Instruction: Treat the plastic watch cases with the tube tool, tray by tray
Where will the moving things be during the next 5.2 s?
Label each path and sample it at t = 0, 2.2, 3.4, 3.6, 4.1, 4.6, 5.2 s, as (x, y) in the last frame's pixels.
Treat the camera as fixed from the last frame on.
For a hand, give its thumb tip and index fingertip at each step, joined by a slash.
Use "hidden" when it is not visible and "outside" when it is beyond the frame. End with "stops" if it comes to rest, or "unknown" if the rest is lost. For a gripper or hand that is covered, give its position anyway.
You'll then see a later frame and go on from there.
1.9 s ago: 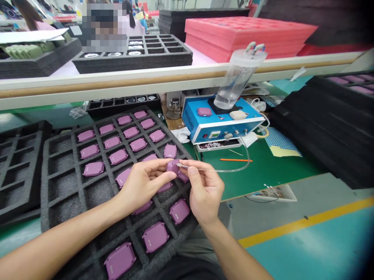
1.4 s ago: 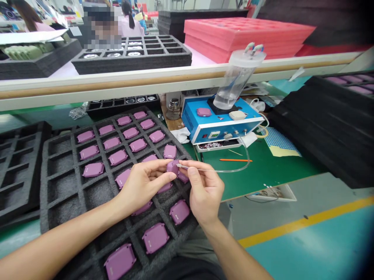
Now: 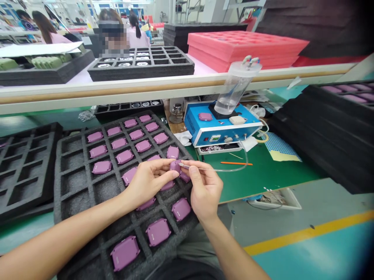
clear tube tool with metal tip: (202, 169) (194, 181) (204, 169) stops
purple watch case: (175, 166) (110, 192) stops
purple watch case: hidden (44, 161) (177, 169) stops
left hand: (182, 174)/(180, 162) (30, 159)/(42, 154) (181, 170)/(180, 160) stops
right hand: (191, 166)/(188, 164) (187, 176)/(191, 175) (195, 167)/(191, 164) stops

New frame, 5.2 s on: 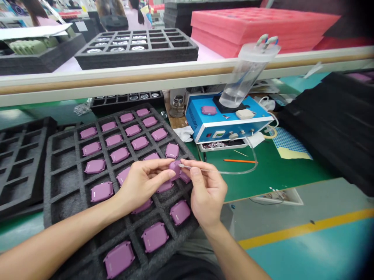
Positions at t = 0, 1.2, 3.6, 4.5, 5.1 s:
clear tube tool with metal tip: (203, 170) (203, 170) (193, 183) (202, 172) (202, 172)
purple watch case: (175, 169) (175, 169) (111, 228) stops
purple watch case: hidden hidden (39, 157) (174, 171) (174, 171)
left hand: (179, 173)/(180, 161) (178, 173)/(179, 161) (21, 166)/(46, 154) (175, 173)/(178, 169) (174, 176)/(178, 170)
right hand: (193, 168)/(189, 164) (193, 168)/(189, 164) (186, 177)/(191, 181) (193, 170)/(189, 166) (193, 170)/(189, 166)

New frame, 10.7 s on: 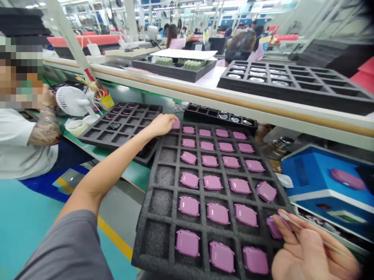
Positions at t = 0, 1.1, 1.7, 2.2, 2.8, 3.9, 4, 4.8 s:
clear tube tool with metal tip: (313, 236) (318, 238) (353, 242) (350, 239) (349, 238) (352, 240) (352, 239) (349, 238)
purple watch case: hidden (179, 129) (296, 207) stops
left hand: (181, 122)/(187, 123) (174, 127)/(178, 125) (292, 206)/(287, 198) (297, 209)/(292, 202) (292, 209)/(293, 202) (293, 207)/(286, 199) (292, 207)/(287, 199) (293, 208)/(292, 202)
right hand: (307, 226)/(311, 231) (314, 225)/(317, 228) (334, 229)/(325, 219) (329, 225)/(324, 217) (326, 225)/(323, 218) (326, 223)/(322, 216) stops

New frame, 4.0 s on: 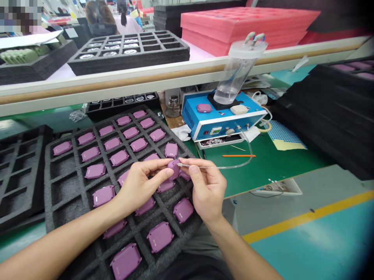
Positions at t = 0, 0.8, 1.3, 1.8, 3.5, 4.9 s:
clear tube tool with metal tip: (203, 167) (202, 167) (202, 168) (204, 167) (193, 174) (202, 168)
purple watch case: (174, 169) (174, 169) (174, 170) (175, 169) (65, 164) (65, 164)

